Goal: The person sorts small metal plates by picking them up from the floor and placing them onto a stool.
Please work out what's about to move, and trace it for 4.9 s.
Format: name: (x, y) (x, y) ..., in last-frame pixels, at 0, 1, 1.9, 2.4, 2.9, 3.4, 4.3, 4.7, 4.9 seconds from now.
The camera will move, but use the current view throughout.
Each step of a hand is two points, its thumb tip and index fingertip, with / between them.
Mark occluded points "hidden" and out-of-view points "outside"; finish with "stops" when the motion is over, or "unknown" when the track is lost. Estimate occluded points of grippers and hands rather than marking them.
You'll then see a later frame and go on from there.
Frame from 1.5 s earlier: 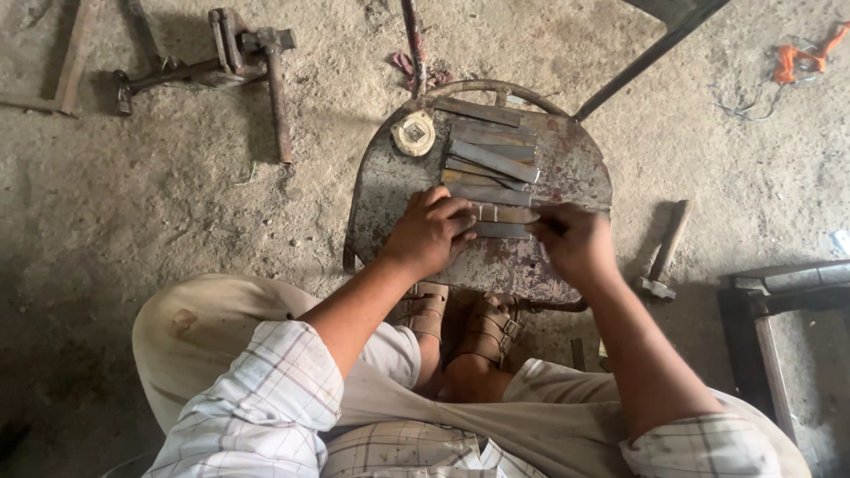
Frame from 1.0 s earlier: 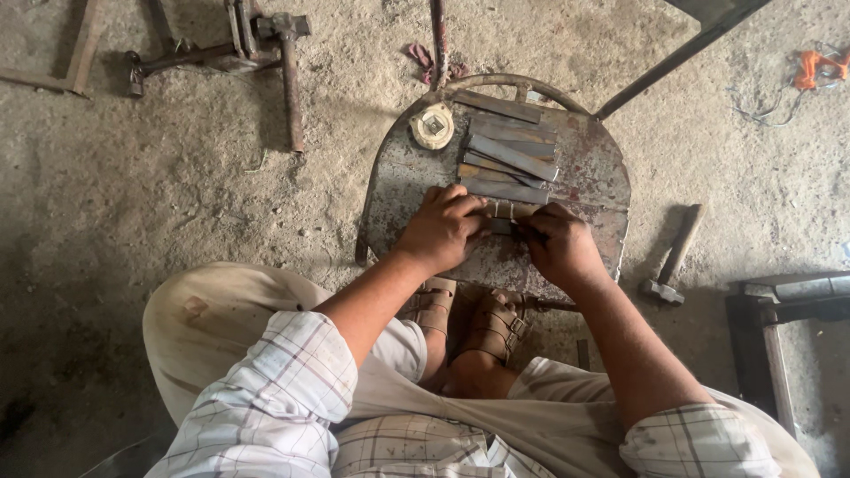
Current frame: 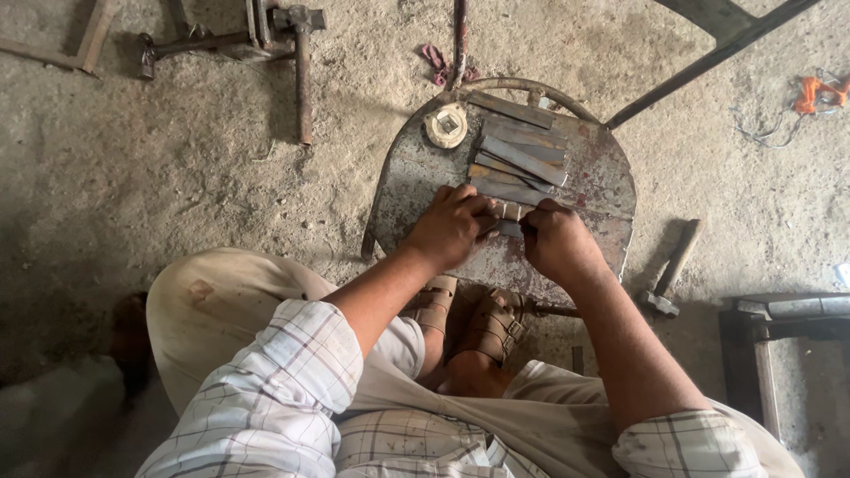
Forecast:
gray metal plate: (509, 228) hidden hidden (515, 230) (516, 229) (516, 229) (475, 208) (423, 184) (425, 184)
white chalk stick: hidden hidden hidden hidden hidden (531, 313) (562, 204) stops
left hand: (490, 240)/(492, 223) (483, 224)/(492, 218) (473, 224)/(478, 224) (490, 231)/(494, 220) (477, 225)/(483, 218) (489, 234)/(491, 220) (439, 180)/(444, 181) (401, 212)/(398, 199) (401, 205)/(404, 182)
right hand: (525, 233)/(525, 235) (517, 231)/(510, 219) (512, 230)/(510, 223) (524, 295)/(518, 295) (522, 233)/(517, 222) (531, 310)/(526, 307) (572, 208)/(567, 205) stops

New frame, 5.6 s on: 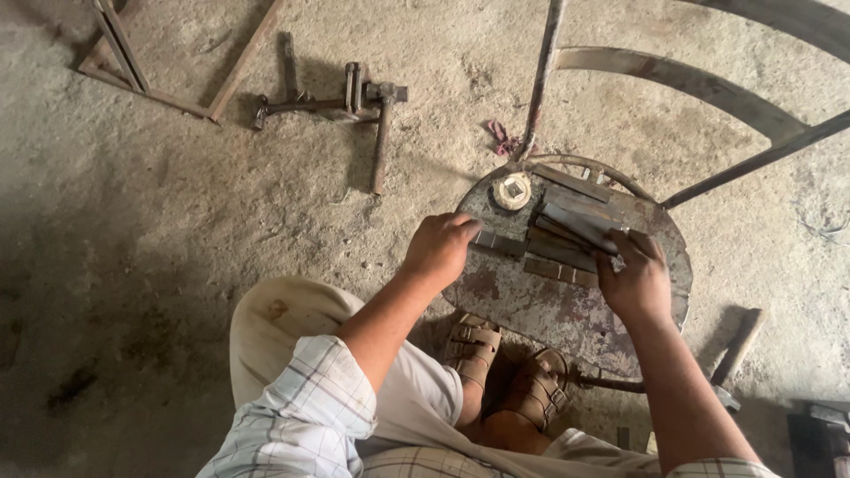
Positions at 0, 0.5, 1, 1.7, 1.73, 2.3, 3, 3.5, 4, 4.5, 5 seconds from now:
gray metal plate: (494, 242) (488, 231) (447, 223) (398, 215) stops
gray metal plate: (580, 227) (586, 229) (589, 231) (553, 271) (553, 274) (563, 279) (569, 277) (566, 276) (553, 273) (554, 270) (566, 275)
white chalk stick: (615, 262) (625, 257) (637, 259) hidden hidden hidden hidden (625, 270) hidden hidden hidden
left hand: (462, 231)/(477, 224) (462, 238)/(472, 222) (451, 235)/(457, 212) (538, 283)/(540, 257) (536, 285)/(537, 262) (523, 287)/(533, 255) (522, 279)/(530, 265) (521, 276)/(528, 267) (524, 275)/(531, 268) stops
right hand: (599, 252)/(608, 234) (610, 253)/(616, 239) (619, 255)/(627, 248) (584, 287)/(583, 271) (586, 290)/(586, 274) (594, 303)/(609, 278) (623, 286)/(615, 278) (613, 281)/(617, 264) (579, 281)/(575, 269) (578, 278)/(574, 270) (565, 334)/(555, 339)

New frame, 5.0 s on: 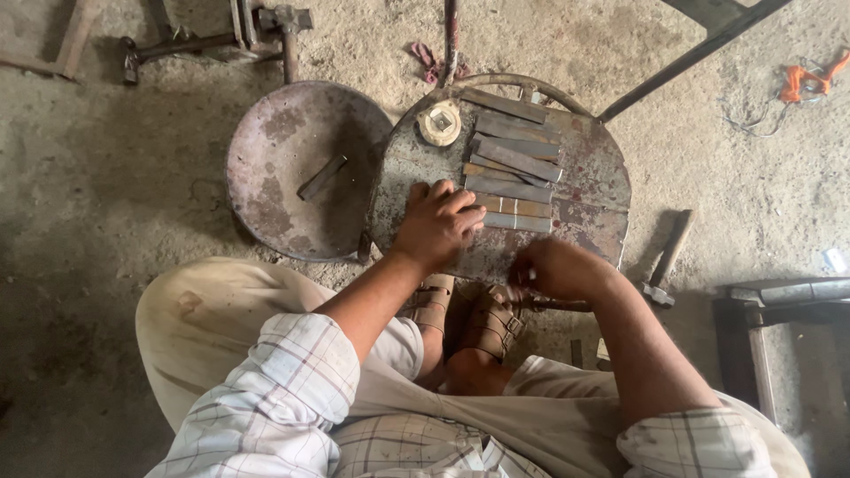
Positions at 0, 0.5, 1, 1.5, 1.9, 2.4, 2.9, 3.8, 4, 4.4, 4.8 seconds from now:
gray metal plate: (513, 222) (506, 221) (505, 220) (516, 220) (482, 210) (391, 198) (306, 187) stops
gray metal plate: (518, 161) (518, 161) (518, 161) (518, 161) (518, 161) (518, 161) (518, 171) (512, 224) stops
white chalk stick: hidden hidden hidden hidden hidden hidden hidden (550, 213) (573, 208) (571, 203) (569, 197)
left hand: (477, 228)/(480, 217) (472, 227)/(482, 217) (481, 230)/(484, 218) (476, 225)/(481, 215) (453, 192)/(454, 189) (300, 149)/(289, 138) (434, 178)/(432, 164) (474, 230)/(478, 212) stops
right hand: (519, 280)/(510, 286) (521, 226)/(513, 214) (520, 221)/(514, 218) (554, 234)/(550, 232) (591, 209)/(589, 195) (574, 191)/(568, 179) (542, 193)/(545, 172) (527, 242)/(538, 225) (553, 232)/(560, 216) (543, 232)/(558, 213) (575, 208)/(573, 189)

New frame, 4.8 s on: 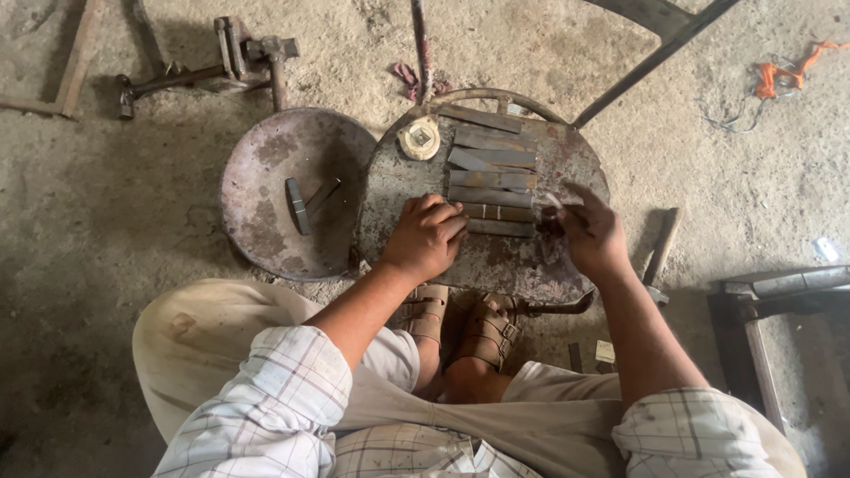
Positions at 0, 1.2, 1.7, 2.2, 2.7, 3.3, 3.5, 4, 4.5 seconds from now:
gray metal plate: (497, 227) (483, 226) (487, 226) (483, 228) (498, 230) (498, 223) (485, 228) (323, 185) (314, 226)
white chalk stick: (554, 202) hidden hidden hidden (526, 315) (547, 213) (547, 208) hidden hidden
left hand: (462, 235)/(462, 225) (469, 233)/(464, 225) (469, 234)/(466, 224) (473, 236)/(466, 225) (473, 236)/(470, 222) (462, 230)/(465, 211) (445, 217)/(454, 211) (298, 198)/(287, 188) (457, 194)/(454, 176)
right hand: (560, 212)/(558, 194) (515, 228)/(510, 221) (500, 248)/(497, 245) (505, 233)/(504, 225) (522, 308)/(516, 309) (557, 218)/(550, 214) (558, 216)/(550, 211) (569, 206)/(564, 200) (562, 195)/(556, 189)

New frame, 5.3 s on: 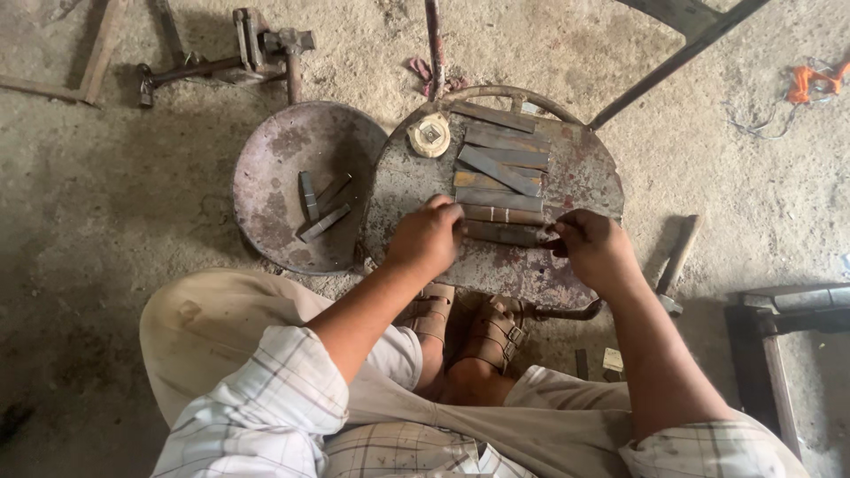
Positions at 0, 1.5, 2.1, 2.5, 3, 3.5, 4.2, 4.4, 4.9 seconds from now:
left hand: (464, 226)/(460, 219) (486, 232)/(470, 225) (485, 232)/(472, 224) (489, 234)/(471, 229) (463, 228)/(474, 222) (477, 233)/(474, 225) (480, 233)/(476, 227) (486, 233)/(478, 227) (488, 232)/(478, 223)
right hand: (560, 226)/(557, 227) (532, 224)/(531, 219) (524, 232)/(519, 220) (520, 260)/(516, 264) (520, 226)/(510, 214) (509, 231)/(506, 229) (529, 230)/(525, 219) (529, 229)/(521, 218) (535, 258)/(530, 257)

